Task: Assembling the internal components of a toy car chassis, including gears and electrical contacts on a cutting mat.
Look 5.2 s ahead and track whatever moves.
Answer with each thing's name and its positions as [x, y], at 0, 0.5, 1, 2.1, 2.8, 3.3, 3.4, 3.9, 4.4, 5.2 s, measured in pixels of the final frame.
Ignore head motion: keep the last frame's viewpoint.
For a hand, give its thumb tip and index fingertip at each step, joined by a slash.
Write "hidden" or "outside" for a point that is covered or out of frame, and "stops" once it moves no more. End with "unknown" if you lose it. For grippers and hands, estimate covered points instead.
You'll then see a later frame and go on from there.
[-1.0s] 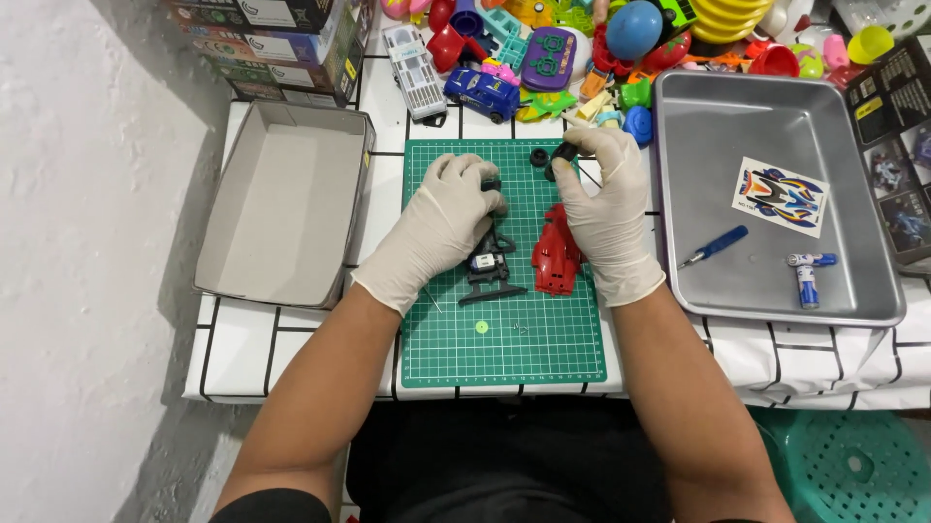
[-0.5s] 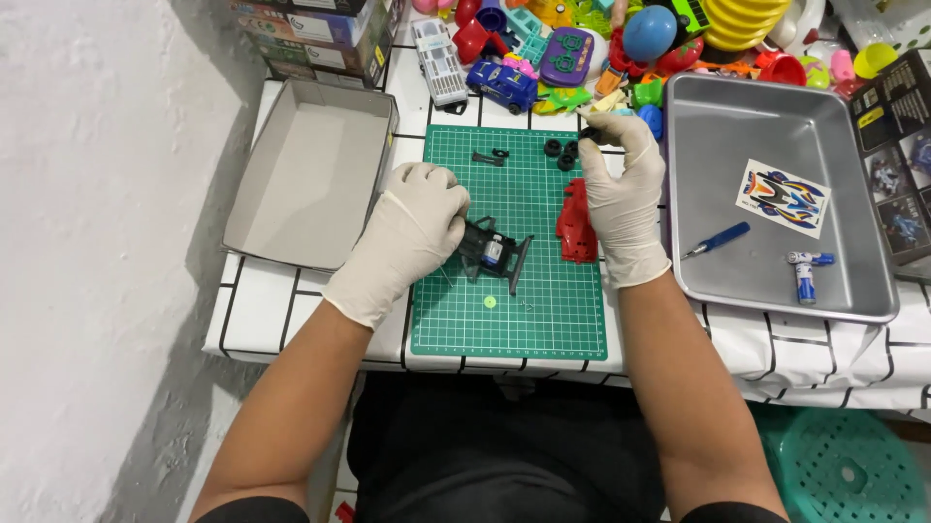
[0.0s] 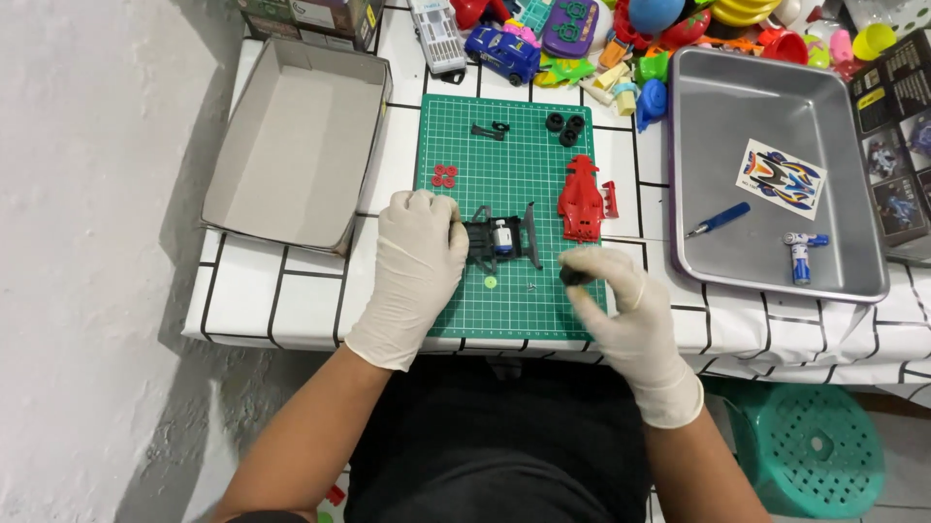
black wheel on metal axle: [573, 275] [547, 305] [547, 297] [526, 277] [525, 267] [523, 261] stops
small light green gear: [490, 282] [490, 282] [490, 282] hidden hidden [486, 251] [487, 245] [492, 212] [497, 178] hidden
left hand: [453, 225]/[452, 224] [493, 268]/[489, 220] [485, 259]/[484, 230] [501, 289]/[487, 277] [500, 273]/[488, 265] [490, 243]/[486, 249] [485, 215]/[483, 225] [502, 189]/[499, 199] [492, 170]/[502, 166] [502, 207]/[502, 206]
right hand: [559, 287]/[564, 258] [540, 310]/[543, 293] [541, 298]/[543, 286] [532, 281]/[527, 269] [529, 267]/[520, 258] [527, 262]/[520, 251] stops

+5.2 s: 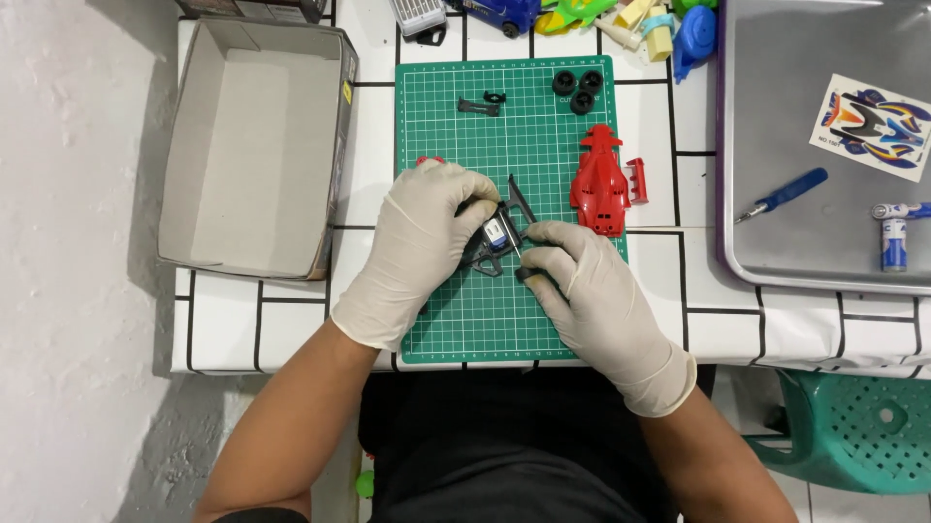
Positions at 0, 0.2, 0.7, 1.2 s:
left hand: [492, 208]/[492, 207] [494, 203]/[499, 202] [497, 204]/[498, 195] [502, 205]/[501, 190]

